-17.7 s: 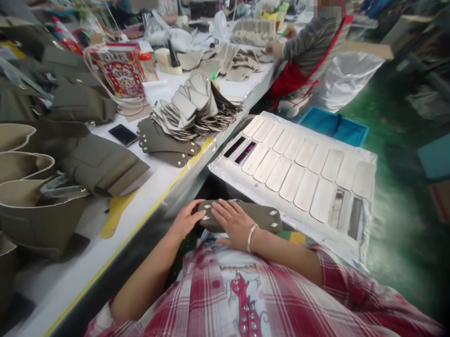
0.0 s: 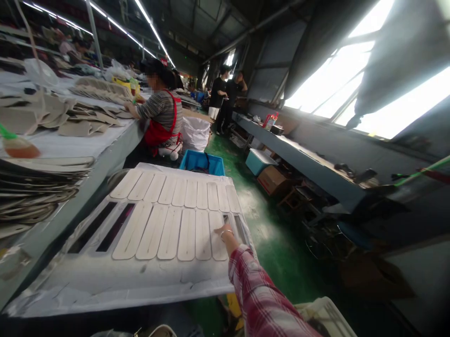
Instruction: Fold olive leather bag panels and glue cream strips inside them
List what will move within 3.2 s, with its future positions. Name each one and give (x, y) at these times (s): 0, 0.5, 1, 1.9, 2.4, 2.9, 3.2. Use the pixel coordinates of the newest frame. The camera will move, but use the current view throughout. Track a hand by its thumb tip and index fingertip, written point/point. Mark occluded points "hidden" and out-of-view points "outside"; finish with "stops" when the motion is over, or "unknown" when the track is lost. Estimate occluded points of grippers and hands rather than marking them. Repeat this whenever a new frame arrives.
open olive leather bag shell: (151, 333) (151, 333) (151, 333) (151, 333) (151, 333) outside outside
bag insert with cream oblong strip: hidden hidden (183, 262) outside outside outside outside

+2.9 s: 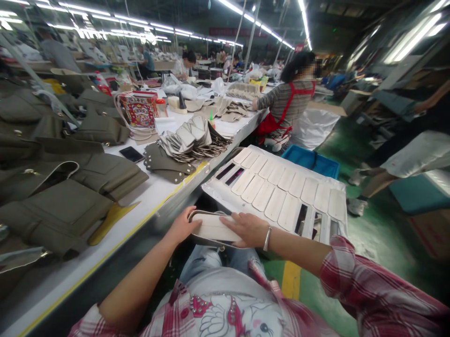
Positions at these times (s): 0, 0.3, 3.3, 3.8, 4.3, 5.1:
open olive leather bag shell: (214, 239) (222, 239) (227, 243) (219, 244) (220, 245) (226, 246)
bag insert with cream oblong strip: (214, 227) (221, 227) (229, 226) (222, 229) (223, 227) (230, 226)
left hand: (199, 219)/(196, 208) (211, 220)/(213, 211) (196, 220)/(190, 227) (199, 222)/(190, 232) (197, 223)/(189, 232) (196, 217)/(190, 226)

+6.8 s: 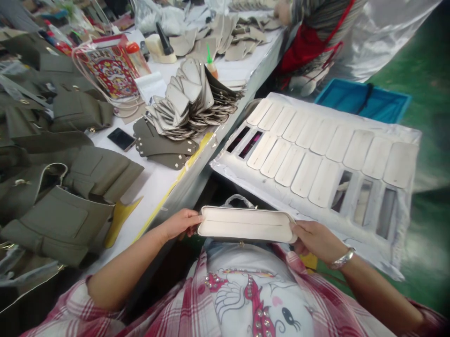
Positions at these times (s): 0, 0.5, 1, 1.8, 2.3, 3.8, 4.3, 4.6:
open olive leather bag shell: (245, 239) (245, 242) (237, 242) (242, 243) (237, 235) (241, 227) (234, 228) (235, 224)
bag insert with cream oblong strip: (246, 224) (243, 227) (235, 228) (243, 227) (237, 225) (242, 230) (236, 231) (237, 229)
left hand: (202, 219)/(195, 229) (221, 229)/(217, 229) (264, 252)/(269, 233) (197, 216)/(193, 223) (202, 217)/(198, 219) (212, 216)/(227, 211) (203, 217)/(216, 214) (197, 220)/(216, 215)
right hand: (288, 224)/(291, 239) (291, 233)/(297, 244) (290, 226)/(294, 238) (281, 227)/(291, 234) (279, 224)/(292, 232) (260, 220)/(249, 213) (215, 215)/(211, 215) (238, 216)/(230, 215)

